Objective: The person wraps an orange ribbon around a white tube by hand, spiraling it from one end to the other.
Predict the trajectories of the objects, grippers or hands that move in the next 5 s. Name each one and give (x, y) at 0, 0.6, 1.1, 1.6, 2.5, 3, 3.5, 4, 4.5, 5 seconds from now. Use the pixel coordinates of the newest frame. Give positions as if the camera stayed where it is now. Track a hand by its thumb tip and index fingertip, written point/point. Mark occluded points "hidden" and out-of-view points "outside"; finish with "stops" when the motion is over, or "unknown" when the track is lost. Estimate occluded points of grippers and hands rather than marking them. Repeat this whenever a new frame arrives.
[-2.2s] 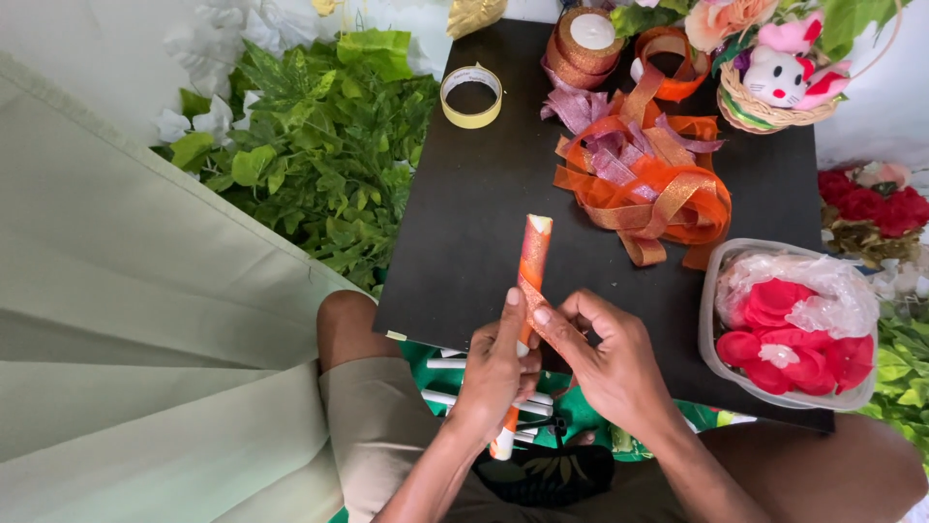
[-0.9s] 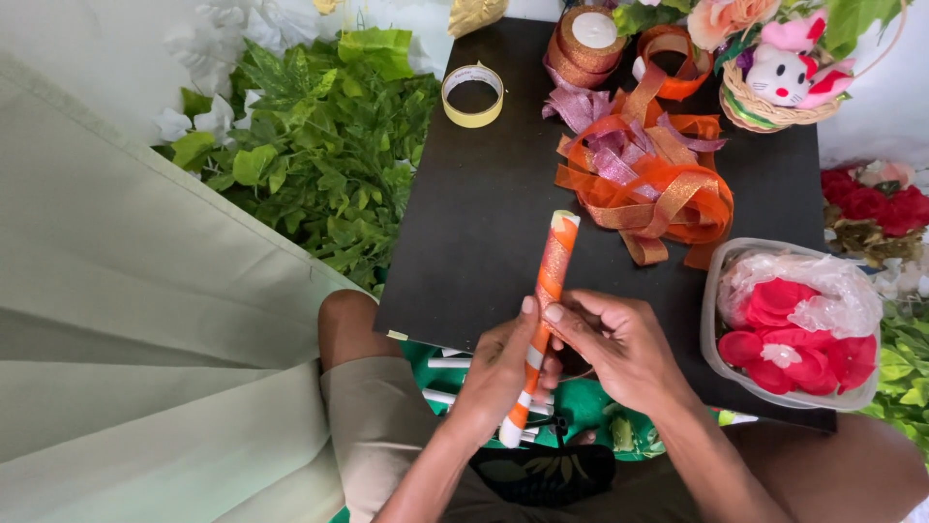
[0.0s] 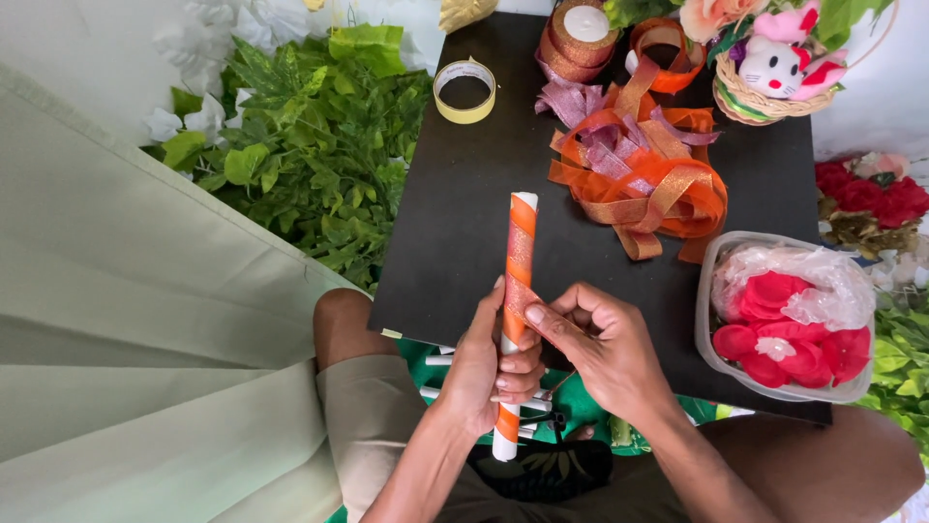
white tube with orange spiral wrapping: (514, 327) (519, 328) (540, 310) (533, 300) (540, 306) (535, 295) (525, 295) (532, 298) (552, 279) (526, 275)
glittery orange ribbon strip: (521, 299) (526, 296) (546, 284) (543, 281) (544, 288) (538, 276) (531, 288) (533, 289) (551, 280) (532, 287)
left hand: (502, 277)/(517, 344) (514, 277)/(517, 349) (526, 282)/(543, 340) (522, 258)/(530, 324) (537, 269)/(540, 340) (524, 287)/(533, 342) (512, 271)/(514, 337) (517, 272)/(510, 349) (535, 289)/(562, 340) (511, 276)/(521, 334)
right hand: (532, 314)/(542, 334) (532, 315)/(519, 314) (544, 303)/(536, 315) (558, 301)/(566, 322) (551, 311)/(534, 313) (541, 306)/(538, 318) (545, 306)/(565, 332) (544, 308)/(530, 308) (551, 301)/(539, 306) (545, 305)/(552, 329)

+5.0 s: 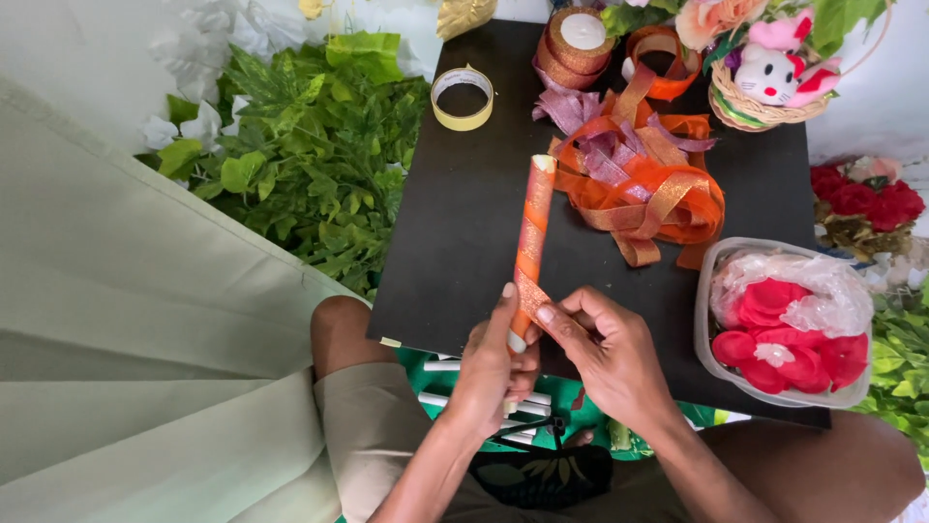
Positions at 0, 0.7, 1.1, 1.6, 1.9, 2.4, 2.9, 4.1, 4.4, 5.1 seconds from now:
white tube with orange spiral wrapping: (525, 283) (534, 297) (549, 283) (525, 280) (531, 281) (538, 288) (548, 273) (533, 277) (542, 272) (515, 283)
glittery orange ribbon strip: (531, 295) (532, 304) (547, 296) (530, 297) (530, 300) (537, 299) (546, 293) (528, 308) (540, 308) (525, 322)
left hand: (510, 284)/(520, 342) (522, 293)/(525, 359) (527, 296)/(557, 355) (510, 287)/(523, 343) (517, 285)/(522, 344) (524, 290)/(530, 347) (525, 297)/(565, 349) (511, 290)/(541, 352) (524, 289)/(539, 299) (527, 282)/(516, 320)
right hand: (545, 313)/(552, 337) (542, 323)/(527, 323) (547, 316)/(538, 323) (541, 313)/(545, 332) (544, 313)/(552, 336) (544, 314)/(529, 324) (538, 324)/(527, 329) (528, 326)/(518, 327) (541, 329)/(534, 334) (536, 332)/(547, 346)

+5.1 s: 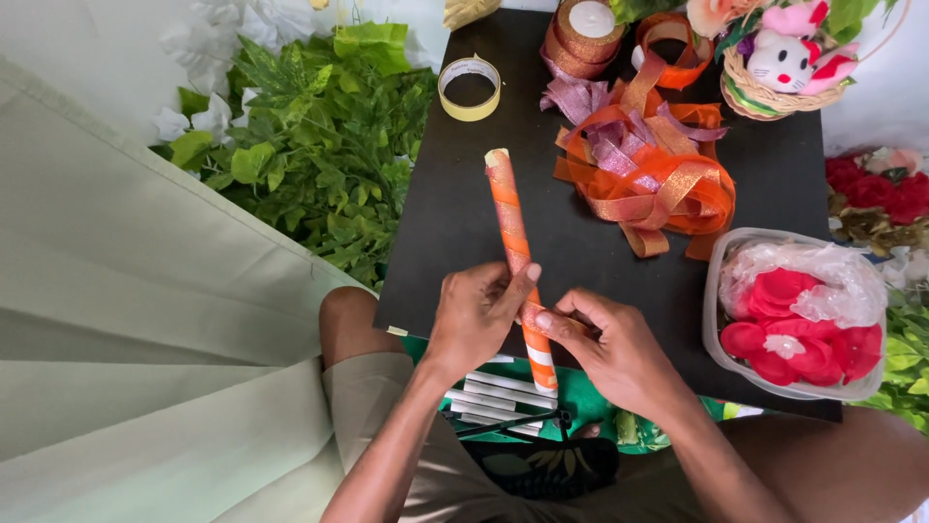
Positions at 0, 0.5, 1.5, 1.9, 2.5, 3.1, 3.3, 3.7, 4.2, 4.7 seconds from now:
white tube with orange spiral wrapping: (521, 270) (513, 275) (501, 279) (501, 287) (502, 286) (498, 280) stops
glittery orange ribbon strip: (531, 309) (528, 316) (527, 319) (529, 325) (528, 323) (533, 328) (535, 332) (531, 324) (534, 326) (538, 338)
left hand: (533, 269)/(522, 307) (520, 263)/(521, 305) (531, 276)/(527, 310) (523, 281)/(528, 310) (532, 276)/(528, 311) (530, 290)/(527, 305) (528, 291)/(524, 307) (530, 284)/(525, 303) (529, 278)/(527, 296) (521, 288)/(525, 301)
right hand: (542, 320)/(553, 334) (539, 328)/(551, 342) (540, 325)/(550, 333) (538, 334)/(549, 344) (534, 329)/(546, 335) (545, 334)/(553, 338) (547, 335)/(555, 338) (532, 332)/(543, 340) (544, 333)/(552, 335) (549, 341)/(555, 346)

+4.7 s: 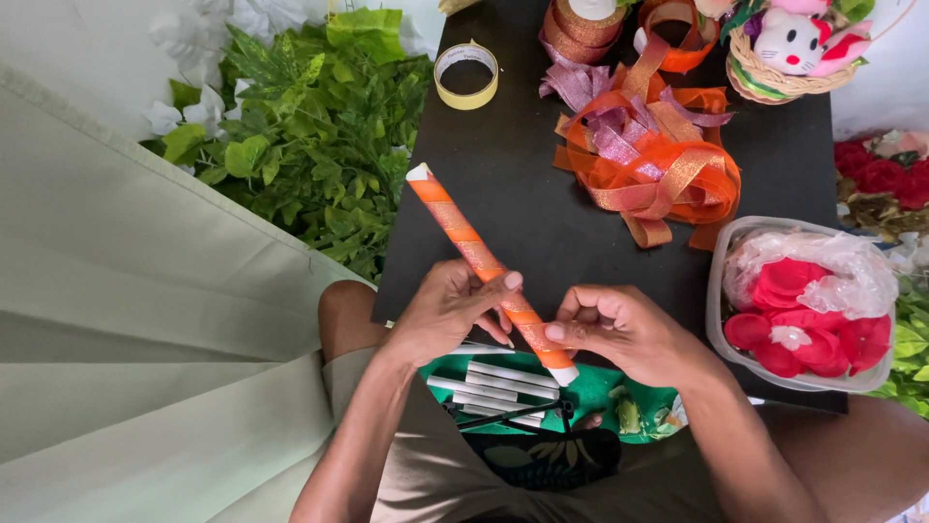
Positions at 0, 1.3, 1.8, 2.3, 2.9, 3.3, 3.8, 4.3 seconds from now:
white tube with orange spiral wrapping: (492, 275) (485, 267) (480, 274) (494, 262) (487, 251) (483, 252) (473, 251) (473, 258)
glittery orange ribbon strip: (539, 333) (539, 328) (537, 335) (543, 315) (546, 318) (544, 318) (541, 307) (548, 319)
left hand: (521, 283)/(525, 296) (516, 272)/(514, 290) (510, 278)/(513, 293) (535, 267)/(525, 283) (534, 281)/(528, 277) (529, 269)/(526, 274) (518, 257)/(516, 271) (519, 266)/(518, 275)
right hand: (550, 336)/(556, 340) (553, 334)/(555, 333) (550, 336)/(554, 340) (557, 321)/(558, 315) (555, 316)/(558, 319) (552, 318)/(555, 318) (552, 309)/(558, 306) (555, 315)/(559, 318)

